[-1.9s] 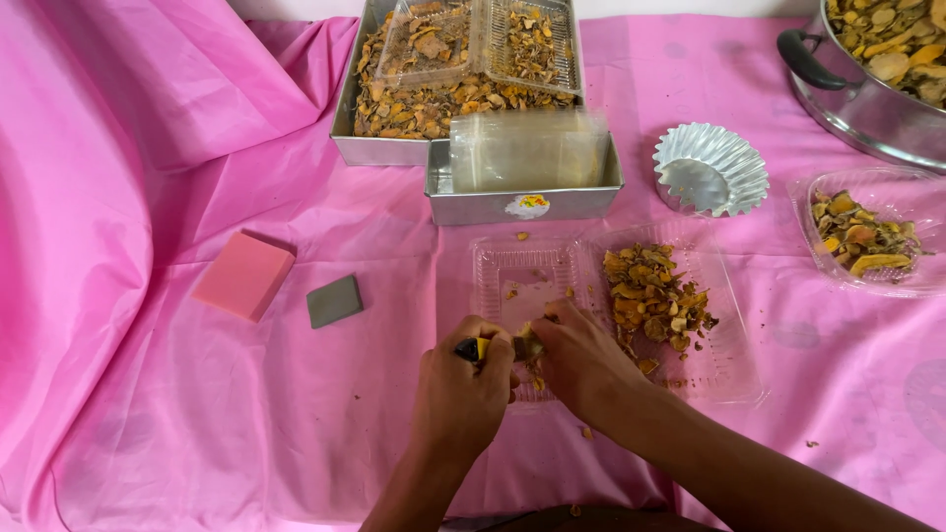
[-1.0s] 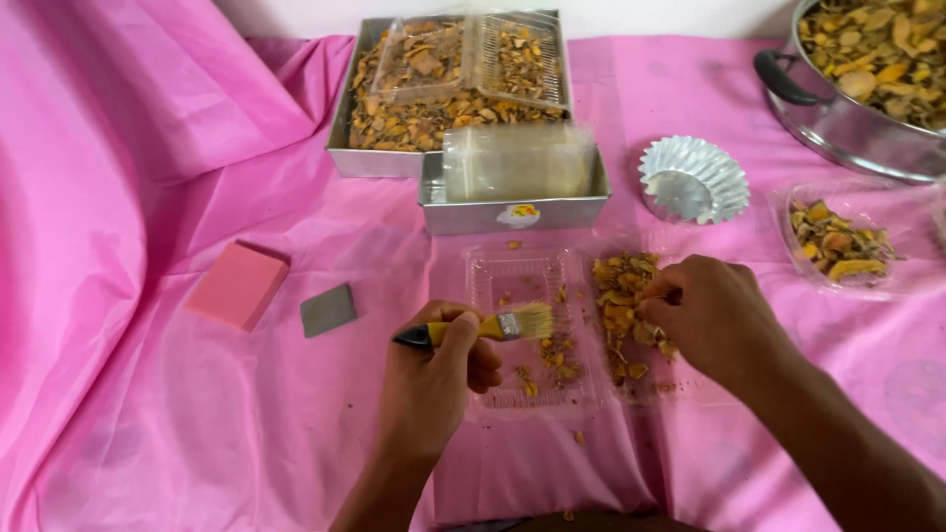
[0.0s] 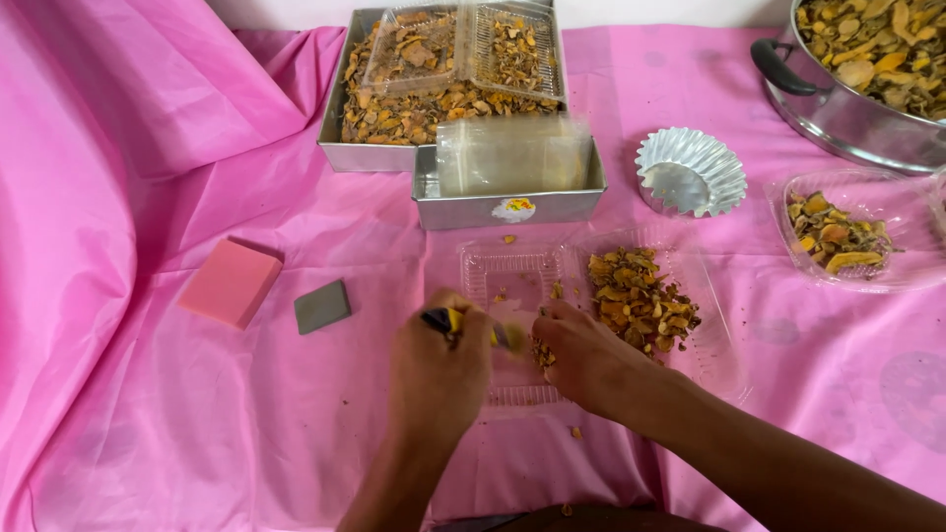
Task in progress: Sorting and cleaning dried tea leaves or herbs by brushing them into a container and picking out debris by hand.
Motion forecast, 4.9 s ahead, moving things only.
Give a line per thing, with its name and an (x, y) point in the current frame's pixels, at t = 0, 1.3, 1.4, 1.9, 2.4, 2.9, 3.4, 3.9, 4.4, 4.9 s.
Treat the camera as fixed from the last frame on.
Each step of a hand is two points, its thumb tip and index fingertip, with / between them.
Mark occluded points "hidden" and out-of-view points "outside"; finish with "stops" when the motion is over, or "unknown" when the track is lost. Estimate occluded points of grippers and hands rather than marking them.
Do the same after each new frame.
small yellow and black paintbrush: (473, 328) (462, 318) (478, 333) (504, 319) (530, 307) (497, 305) (495, 325) (472, 340) (468, 336) (466, 329)
left hand: (480, 319)/(492, 326) (466, 329)/(477, 320) (483, 343)/(495, 345) (509, 331)/(530, 321) (528, 323)/(549, 309) (494, 323)/(509, 311) (495, 341)/(506, 329) (467, 352)/(491, 346) (452, 344)/(477, 337) (456, 334)/(481, 327)
right hand: (564, 372)/(542, 349) (559, 369)/(532, 351) (562, 367)/(539, 362) (543, 374)/(538, 342) (546, 379)/(545, 363) (550, 385)/(550, 390) (566, 367)/(530, 352) (547, 359)/(535, 357) (610, 308)/(598, 289) (595, 357)/(574, 323)

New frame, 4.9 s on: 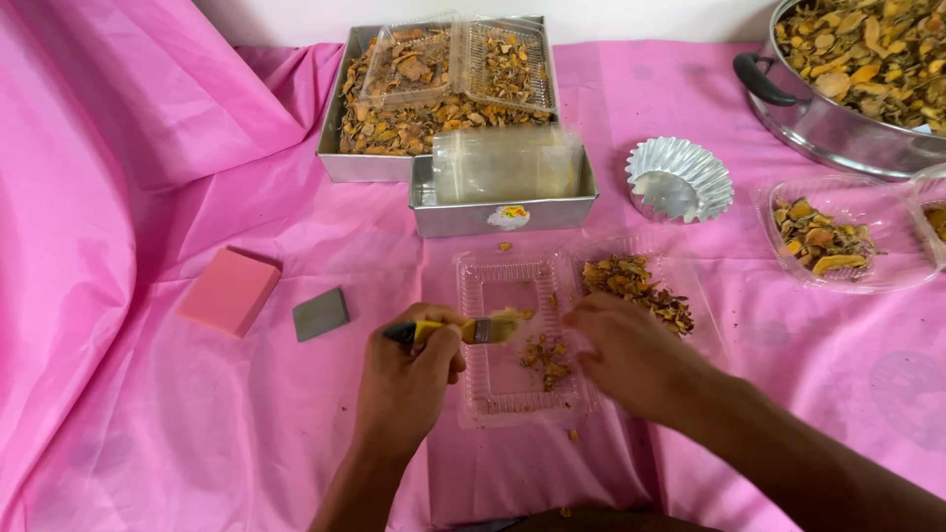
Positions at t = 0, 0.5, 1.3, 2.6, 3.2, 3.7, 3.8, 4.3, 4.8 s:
left hand: (449, 336)/(474, 329) (450, 349)/(470, 352) (444, 346)/(466, 346) (452, 344)/(469, 339) (451, 347)/(470, 342) (459, 349)/(478, 346) stops
right hand: (585, 358)/(564, 326) (551, 370)/(519, 351) (569, 341)/(562, 348) (539, 368)/(521, 366) (548, 392)/(515, 397) (616, 332)/(602, 333) (652, 309)/(657, 327) (570, 385)/(552, 388) (574, 400)/(532, 392)

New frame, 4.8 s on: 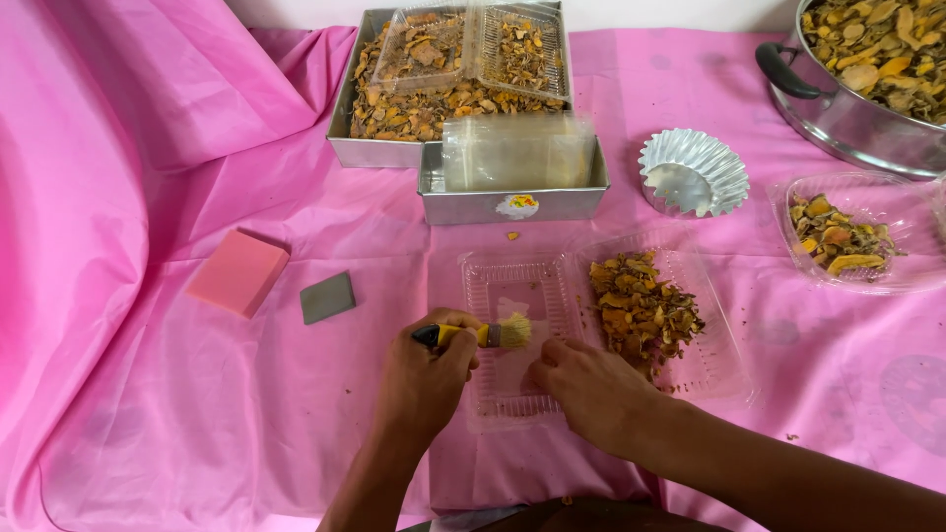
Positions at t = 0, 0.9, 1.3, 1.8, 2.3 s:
small yellow and black paintbrush: (473, 335) (474, 336) (478, 320) (524, 337) (501, 333)
clear plastic clamshell container with dried herbs: (588, 328) (588, 328) (588, 328) (589, 333) (567, 329)
left hand: (464, 342)/(483, 334) (468, 341)/(484, 336) (480, 342)/(494, 317) (546, 413)/(535, 342) (523, 392)/(505, 341)
right hand: (579, 393)/(536, 384) (616, 306)/(611, 302) (664, 286)/(654, 273) (586, 406)/(588, 385) (667, 358)/(675, 305)

